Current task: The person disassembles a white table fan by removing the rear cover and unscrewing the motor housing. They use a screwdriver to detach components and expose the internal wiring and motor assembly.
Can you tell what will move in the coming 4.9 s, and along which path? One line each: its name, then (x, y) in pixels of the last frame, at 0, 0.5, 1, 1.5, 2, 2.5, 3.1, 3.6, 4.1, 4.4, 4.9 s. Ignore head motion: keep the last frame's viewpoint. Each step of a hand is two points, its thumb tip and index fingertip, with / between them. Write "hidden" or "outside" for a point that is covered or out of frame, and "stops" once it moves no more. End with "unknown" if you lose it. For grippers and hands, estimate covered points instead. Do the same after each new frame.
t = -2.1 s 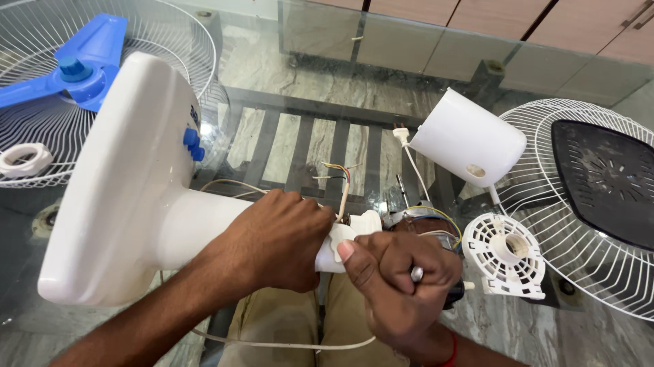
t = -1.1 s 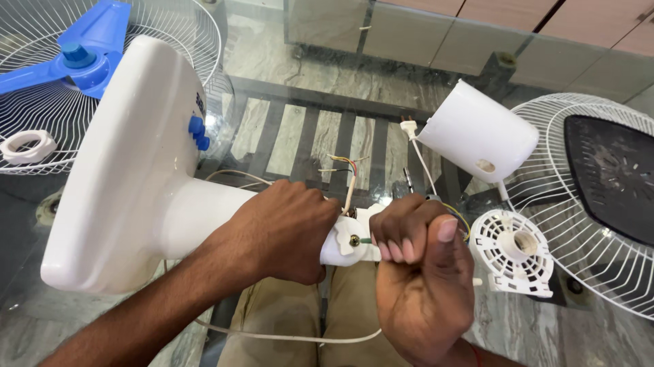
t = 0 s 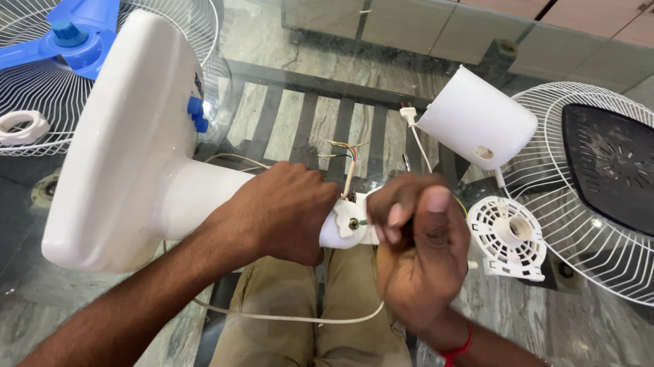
green-handled screwdriver: (376, 223) (408, 235) (417, 222) (382, 207) (409, 240) (414, 207) (383, 216) (416, 224) (402, 205) (386, 210) (377, 230)
right hand: (442, 193)/(397, 225) (385, 224)/(412, 259) (359, 241)/(434, 236) (429, 172)/(394, 197) (363, 217)/(401, 262) (369, 241)/(434, 223) (470, 170)/(419, 204) (360, 185)/(406, 237) (366, 241)/(429, 206) (415, 186)/(394, 216) (443, 202)/(416, 233)

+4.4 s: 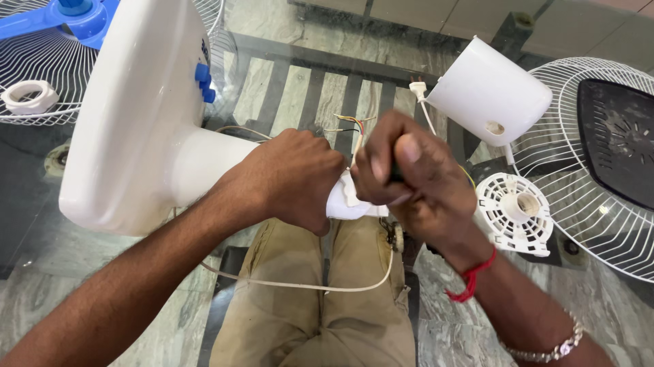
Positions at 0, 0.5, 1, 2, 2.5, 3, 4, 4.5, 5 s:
green-handled screwdriver: (394, 173) (384, 196) (422, 185) (384, 187) hidden hidden (397, 175) hidden hidden
right hand: (426, 146)/(402, 181) (455, 165)/(424, 199) (358, 170)/(413, 207) (450, 150)/(407, 183) (370, 162)/(423, 211) (385, 204)/(444, 160) (457, 136)/(404, 167) (373, 181)/(405, 214) (370, 193)/(443, 218)

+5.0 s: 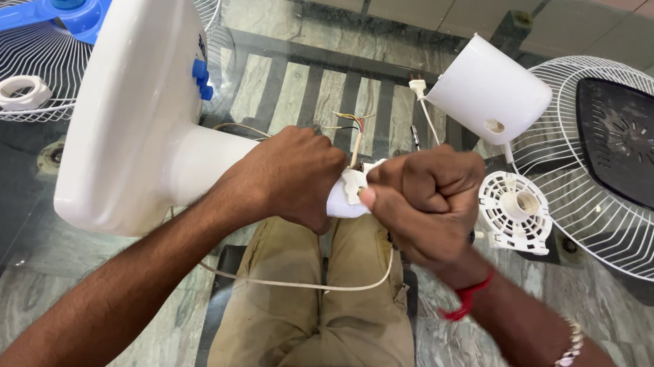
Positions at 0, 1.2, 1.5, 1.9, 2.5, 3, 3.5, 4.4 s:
green-handled screwdriver: hidden (375, 195) (373, 193) (378, 193) (388, 192) (397, 191) (381, 193) (387, 182)
right hand: (371, 191)/(444, 216) (385, 209)/(402, 239) (380, 169)/(431, 225) (380, 205)/(463, 187) (405, 158)/(377, 168) (404, 204)/(451, 185) (389, 160)/(434, 215) (452, 122)/(410, 173)

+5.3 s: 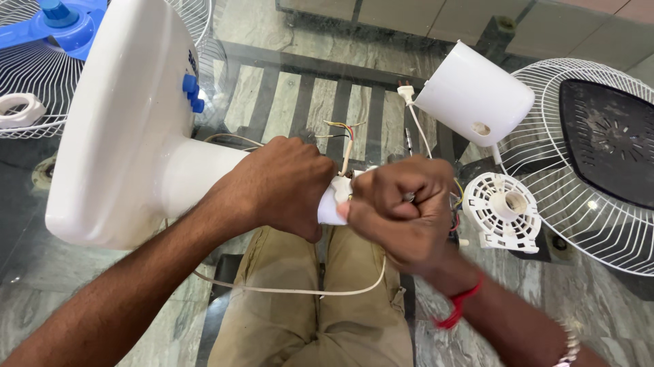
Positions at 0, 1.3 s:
green-handled screwdriver: (408, 197) (382, 205)
right hand: (346, 202)/(416, 218) (351, 207)/(383, 178)

